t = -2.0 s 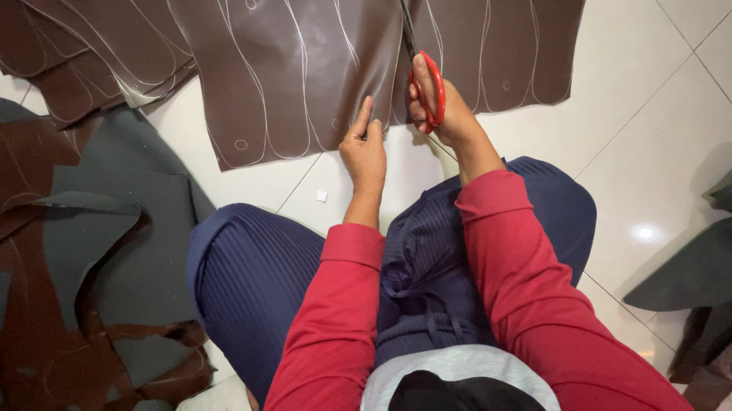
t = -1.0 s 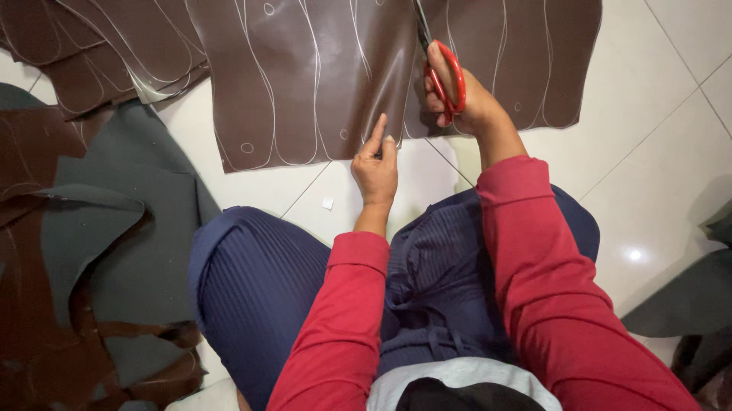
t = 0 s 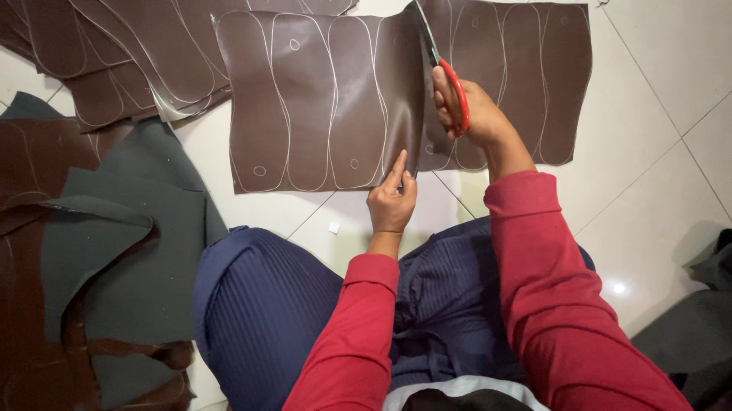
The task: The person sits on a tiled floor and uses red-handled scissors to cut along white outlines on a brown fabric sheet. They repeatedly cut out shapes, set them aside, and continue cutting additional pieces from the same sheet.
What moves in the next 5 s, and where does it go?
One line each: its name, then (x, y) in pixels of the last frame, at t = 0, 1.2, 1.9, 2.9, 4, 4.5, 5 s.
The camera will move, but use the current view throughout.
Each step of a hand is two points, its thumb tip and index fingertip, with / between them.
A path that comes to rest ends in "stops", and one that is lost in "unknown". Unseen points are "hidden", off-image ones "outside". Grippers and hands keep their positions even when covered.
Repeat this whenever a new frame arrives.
red-handled scissors: (444, 78) (669, 125) (709, 105) (658, 111) (458, 215) (461, 211) (459, 227)
brown sheet with white outlines: (406, 94) (555, 122) (565, 97) (348, 67) (302, 128) stops
grey and brown fabric offcut: (89, 231) (89, 231) (89, 231) (89, 231) (93, 337) outside outside
left hand: (406, 173)/(403, 151) (522, 168)/(512, 143) (501, 116)/(477, 98) (264, 30)/(220, 27) (100, 391)/(103, 383) outside (181, 337)/(119, 360)
right hand: (437, 68)/(438, 101) (640, 136)/(664, 137) (686, 99)/(698, 115) (624, 118)/(643, 128) (456, 232)/(477, 217) (458, 229)/(480, 216) (454, 245)/(479, 233)

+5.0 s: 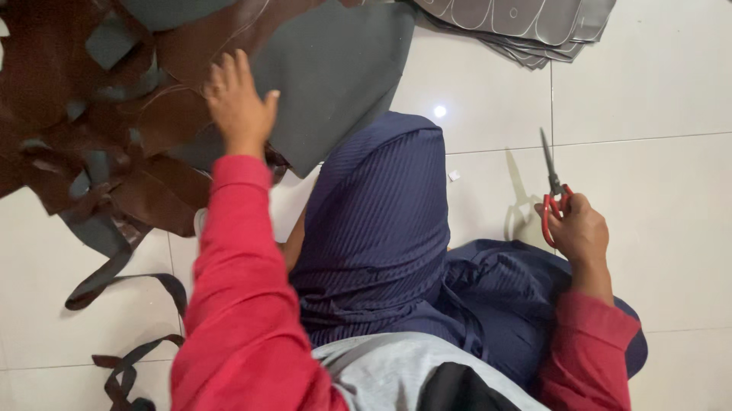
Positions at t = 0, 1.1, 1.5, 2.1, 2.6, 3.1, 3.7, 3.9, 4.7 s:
red-handled scissors: (555, 194) outside (696, 206) (637, 178) (679, 192) (612, 182) (641, 184) (652, 197) (530, 218)
brown sheet with white outlines and grey back: (326, 80) (630, 183) (583, 177) (613, 178) (639, 180) (641, 182) (650, 149) (613, 143) (621, 136)
left hand: (274, 91)/(235, 49) outside (529, 132)/(538, 103) (531, 164)/(547, 128) (530, 148)/(517, 130) (506, 112)/(495, 101) (541, 36)/(544, 3) (550, 132)/(561, 113) (537, 21)/outside
right hand: (538, 206)/(564, 213) outside (692, 201)/(703, 211) (627, 190)/(657, 182) (659, 202)/(694, 203) (603, 192)/(619, 196) (623, 184)/(645, 195) (629, 197)/(645, 215) (547, 209)/(501, 218)

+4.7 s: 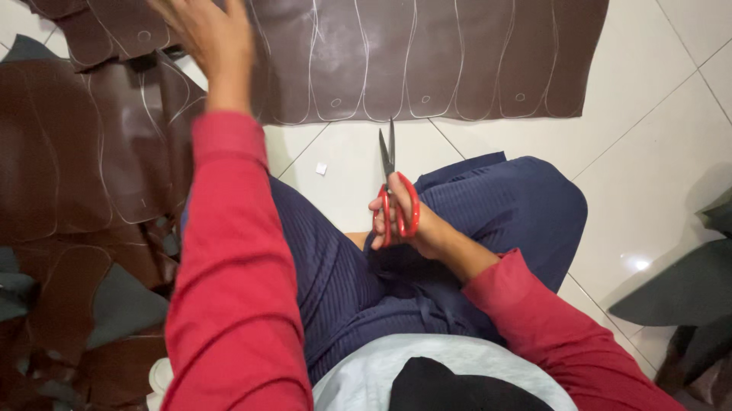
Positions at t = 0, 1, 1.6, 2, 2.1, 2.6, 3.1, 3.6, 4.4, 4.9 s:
red-handled scissors: (393, 192) (402, 156) (403, 156) (404, 160) (405, 157) (407, 137) (406, 140) (406, 119) (405, 123) (404, 109)
brown sheet with white outlines and grey back: (406, 55) (399, 72) (394, 77) (394, 79) (394, 78) stops
left hand: outside (391, 108)/(384, 93) (388, 108)/(381, 92) (389, 106)/(381, 90) (391, 109)/(382, 90) (392, 107)/(382, 86) (386, 106)/(379, 89) (386, 106)/(380, 86) (382, 105)/(378, 87) (378, 109)/(377, 89)
right hand: (398, 177)/(373, 208) (400, 146)/(385, 180) (401, 144)/(390, 177) (400, 147)/(390, 180) (401, 145)/(389, 179) (406, 122)/(394, 160) (403, 126)/(394, 163) (405, 102)/(395, 141) (402, 108)/(391, 147) (407, 90)/(393, 130)

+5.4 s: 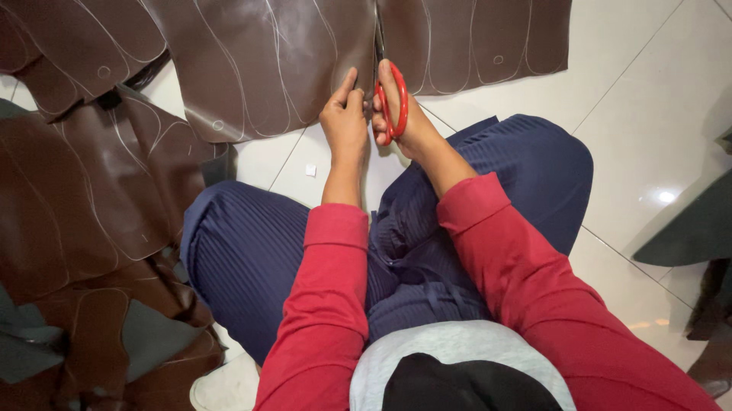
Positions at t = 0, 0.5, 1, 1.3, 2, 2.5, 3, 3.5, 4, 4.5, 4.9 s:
red-handled scissors: (388, 80) (390, 59) (395, 46) (396, 32) (402, 26) (405, 25) (402, 2) outside outside outside outside
brown sheet with white outlines and grey back: (366, 48) (366, 38) (365, 32) (366, 27) (365, 27) (363, 27) (366, 19) (365, 15) (365, 16) (364, 0) (368, 5)
right hand: (385, 62)/(380, 106) (390, 39)/(381, 87) (392, 27)/(387, 75) (394, 11)/(389, 62) (398, 3)/(396, 56) (394, 8)/(402, 56) outside/(398, 31) outside/(401, 23) outside/(404, 27) outside outside/(398, 22)

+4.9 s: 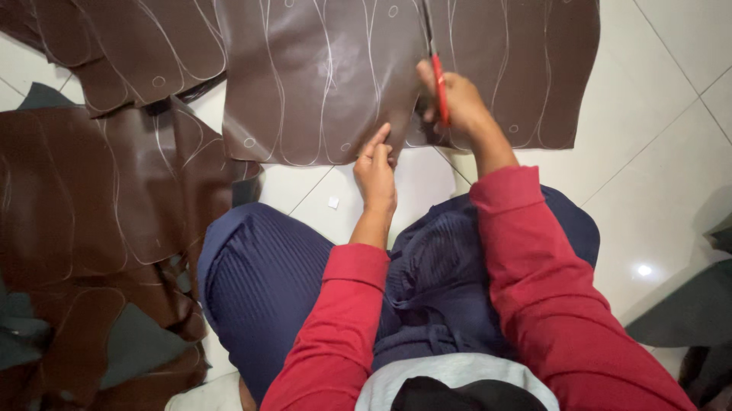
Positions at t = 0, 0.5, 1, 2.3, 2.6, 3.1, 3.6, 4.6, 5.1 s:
red-handled scissors: (437, 69) (567, 71) (619, 56) (619, 31) (580, 39) (550, 50) (551, 50) (669, 54) (624, 74)
brown sheet with white outlines and grey back: (406, 71) (444, 83) (485, 75) (127, 84) stops
brown sheet with white outlines: (119, 188) (119, 188) (119, 188) (119, 188) (119, 188) (119, 188) (119, 188) (461, 102) (487, 96)
left hand: (385, 147)/(388, 127) (405, 139)/(395, 115) (439, 101)/(405, 71) (52, 24)/outside (187, 196)/(134, 195) (245, 207)/(236, 205) (270, 187)/(248, 194) outside (395, 130)/(352, 108)
right hand: (422, 67)/(435, 96) (532, 75)/(564, 68) (586, 55)/(600, 73) (579, 40)/(585, 55) (545, 57)/(552, 68) (521, 72)/(533, 81) (522, 68)/(533, 74) (648, 31)/(656, 48) (600, 64)/(618, 70)

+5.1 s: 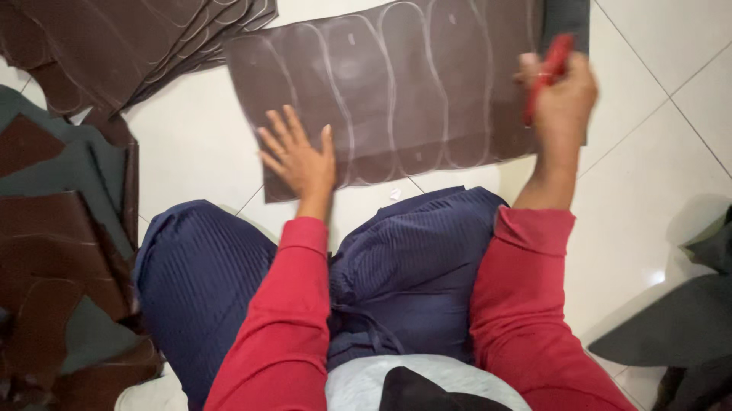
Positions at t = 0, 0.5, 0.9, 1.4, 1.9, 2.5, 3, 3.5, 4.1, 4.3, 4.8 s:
red-handled scissors: (551, 69) (462, 88) (474, 79) (359, 140) (319, 222) (319, 215) (322, 208) (324, 208) (321, 211) (323, 211) (319, 189)
brown sheet with white outlines: (406, 91) (396, 96) (389, 92) (319, 93) (317, 113) (307, 118) (307, 122) stops
left hand: (329, 126)/(283, 103) (254, 135)/(197, 132) (218, 75)/(217, 81) (245, 128)/(223, 114) (296, 155)/(300, 157) (315, 151)/(317, 138) (314, 155)/(318, 141) (320, 157)/(319, 142) (317, 158)/(315, 143) stops
right hand: (525, 57)/(547, 64) (446, 109)/(480, 110) (453, 92)/(480, 96) (350, 142)/(350, 161) (318, 215)/(306, 244) (313, 208)/(307, 233) (317, 196)/(309, 224) (317, 198)/(314, 228) (317, 199)/(312, 231) (317, 201)/(313, 234) (317, 176)/(304, 210)

